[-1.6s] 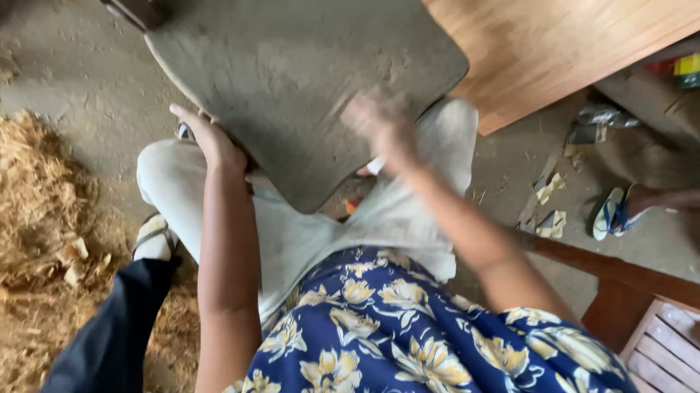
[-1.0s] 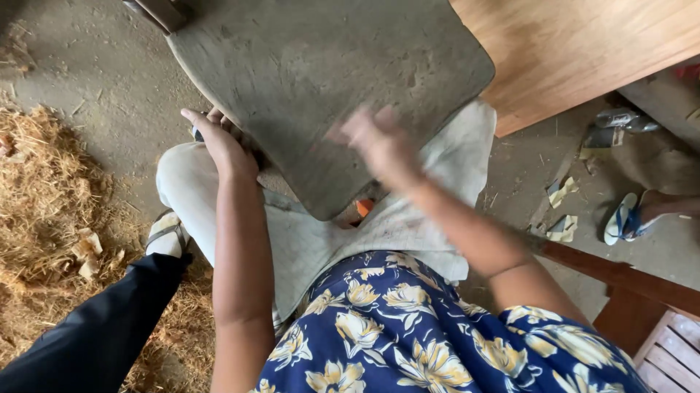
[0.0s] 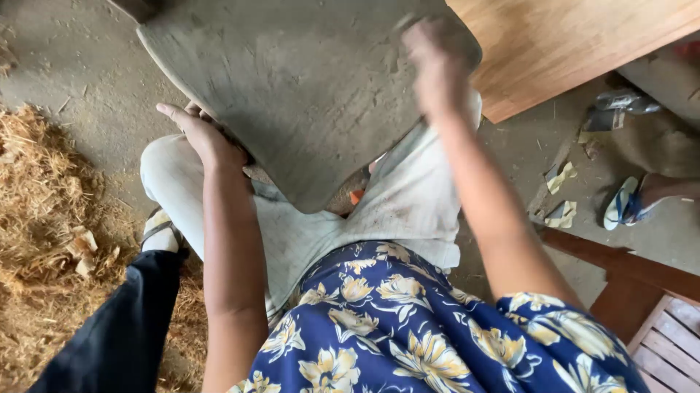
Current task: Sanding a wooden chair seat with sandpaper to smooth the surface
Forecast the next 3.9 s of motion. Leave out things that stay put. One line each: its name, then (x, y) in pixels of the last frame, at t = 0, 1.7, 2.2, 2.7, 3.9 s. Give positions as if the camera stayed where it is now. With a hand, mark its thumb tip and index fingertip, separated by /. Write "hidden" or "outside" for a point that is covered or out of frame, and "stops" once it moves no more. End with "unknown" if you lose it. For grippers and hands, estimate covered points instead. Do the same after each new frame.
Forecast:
small folded piece of sandpaper: (408, 25) (448, 150) (428, 125) (462, 89) (355, 144)
left hand: (159, 114)/(211, 89) (258, 152)/(223, 97) (289, 109)/(323, 67) (167, 146)/(201, 116) (167, 116)/(211, 100)
right hand: (423, 69)/(409, 36) (447, 158)/(455, 136) (415, 140)/(419, 131) (443, 121)/(460, 90) (362, 177)/(360, 151)

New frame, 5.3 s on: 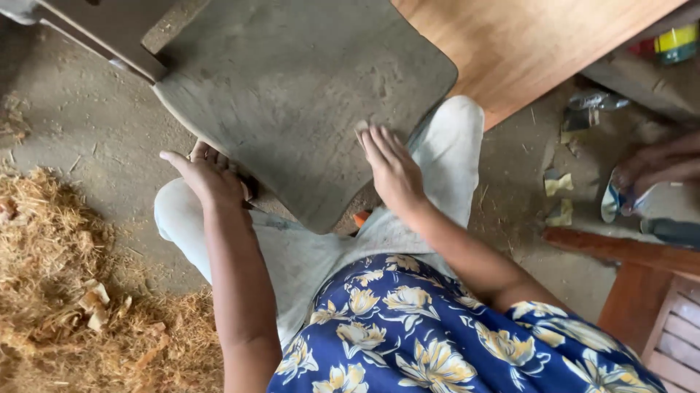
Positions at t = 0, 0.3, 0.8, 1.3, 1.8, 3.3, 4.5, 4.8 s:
small folded piece of sandpaper: (363, 129) (355, 36) (321, 175) (303, 213) (236, 165) (257, 148) (282, 175) (155, 96)
left hand: (160, 159)/(216, 129) (153, 157)/(204, 120) (149, 157)/(207, 124) (148, 166)/(208, 126) (138, 170)/(205, 133) (145, 171)/(195, 145) (136, 163)/(189, 119) (136, 157)/(184, 119)
right hand: (369, 146)/(363, 124) (352, 62)/(352, 38) (325, 192)/(313, 175) (320, 229)/(297, 218) (257, 183)/(230, 167) (270, 166)/(249, 152) (297, 196)/(274, 177) (183, 124)/(159, 100)

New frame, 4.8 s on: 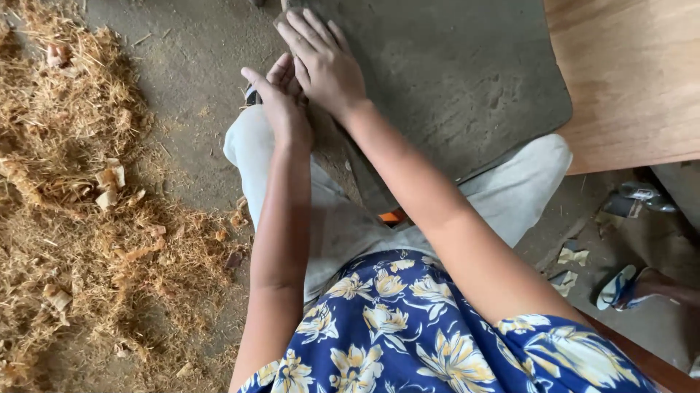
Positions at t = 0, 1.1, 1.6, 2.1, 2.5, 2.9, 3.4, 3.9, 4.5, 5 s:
small folded piece of sandpaper: (283, 21) (328, 81) (371, 134) (367, 133) (360, 40) (348, 32) (343, 30) (367, 136) (374, 117) outside
left hand: (244, 74)/(294, 54) (261, 73)/(296, 61) (256, 64)/(289, 73) (302, 106)/(320, 114) (300, 120)/(313, 127) (288, 102)/(300, 113) (289, 92)/(308, 100) (277, 78)/(293, 87) (269, 54)/(311, 53) (277, 57)/(306, 60)
right hand: (297, 58)/(285, 26) (343, 110)/(325, 88) (376, 165)/(368, 143) (372, 156)/(360, 131) (361, 65)/(358, 42) (349, 52)/(346, 25) (338, 50)/(334, 26) (370, 155)/(362, 132) (374, 142)/(365, 113) outside

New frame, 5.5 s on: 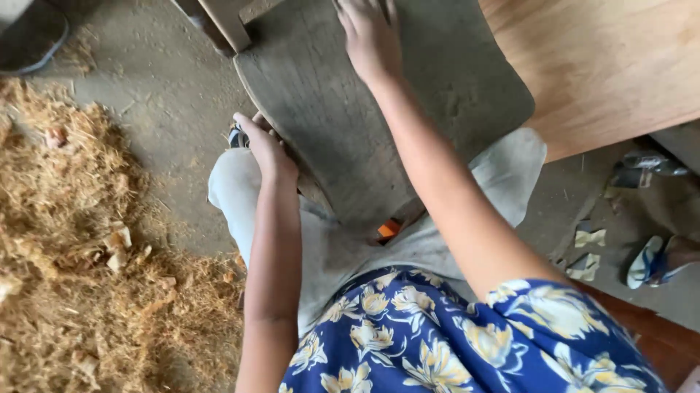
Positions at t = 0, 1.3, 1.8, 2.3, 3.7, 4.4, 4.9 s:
small folded piece of sandpaper: (340, 5) (462, 120) (527, 93) (506, 70) (307, 159) (366, 141) (347, 123)
left hand: (236, 120)/(271, 106) (249, 112)/(263, 120) (249, 122)/(282, 108) (244, 120)/(286, 105) (230, 129)/(270, 116) (247, 128)/(294, 115) unknown
right hand: (343, 29)/(340, 10) (463, 131)/(476, 120) (515, 120)/(516, 97) (500, 86)/(493, 78) (335, 161)/(318, 146) (387, 157)/(373, 140) (380, 185)/(364, 172)

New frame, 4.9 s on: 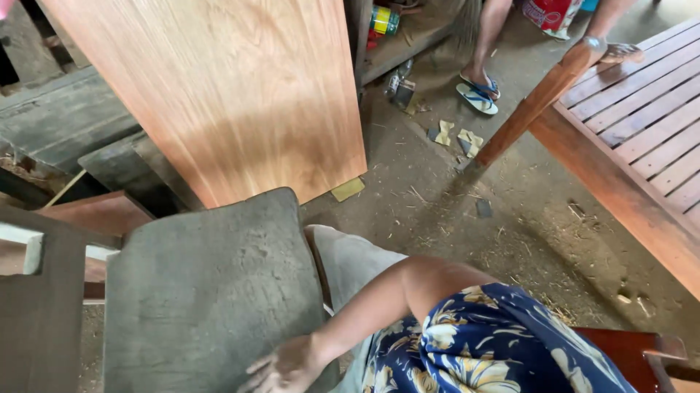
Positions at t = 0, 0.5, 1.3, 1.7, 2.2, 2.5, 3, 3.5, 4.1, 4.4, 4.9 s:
small folded piece of sandpaper: outside outside (146, 375) (159, 302) (181, 221) outside (109, 377) (128, 226) (89, 347) outside (70, 316)
right hand: (266, 375)/(243, 389) outside (153, 369)/(149, 366) (181, 312)/(166, 307) (187, 230)/(168, 224) outside (137, 379)/(121, 376) (127, 233)/(136, 236) (126, 211)/(126, 213) outside (86, 327)/(92, 314)

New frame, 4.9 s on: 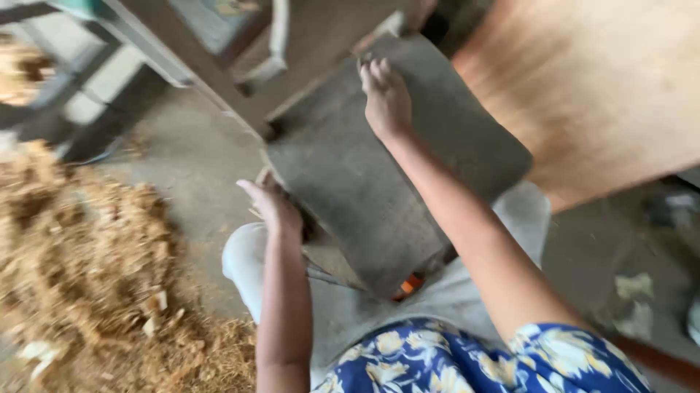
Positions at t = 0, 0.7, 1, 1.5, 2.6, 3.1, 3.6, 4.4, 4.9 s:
small folded piece of sandpaper: (366, 61) (344, 155) (477, 133) hidden (332, 126) (403, 79) (358, 121) (489, 125) (487, 167)
left hand: (239, 182)/(267, 170) (302, 187)/(334, 187) (294, 197)/(326, 200) (291, 197)/(310, 202) (180, 182)/(224, 164) (180, 184)/(222, 160) (157, 184)/(203, 162) (220, 188)/(243, 172) (366, 130)/(355, 121)
right hand: (367, 79)/(369, 75) (346, 163)/(341, 152) (474, 147)/(475, 137) (351, 247)/(342, 239) (329, 149)/(334, 127) (388, 92)/(385, 80) (374, 127)/(361, 118) (486, 131)/(479, 121) (496, 176)/(503, 171)

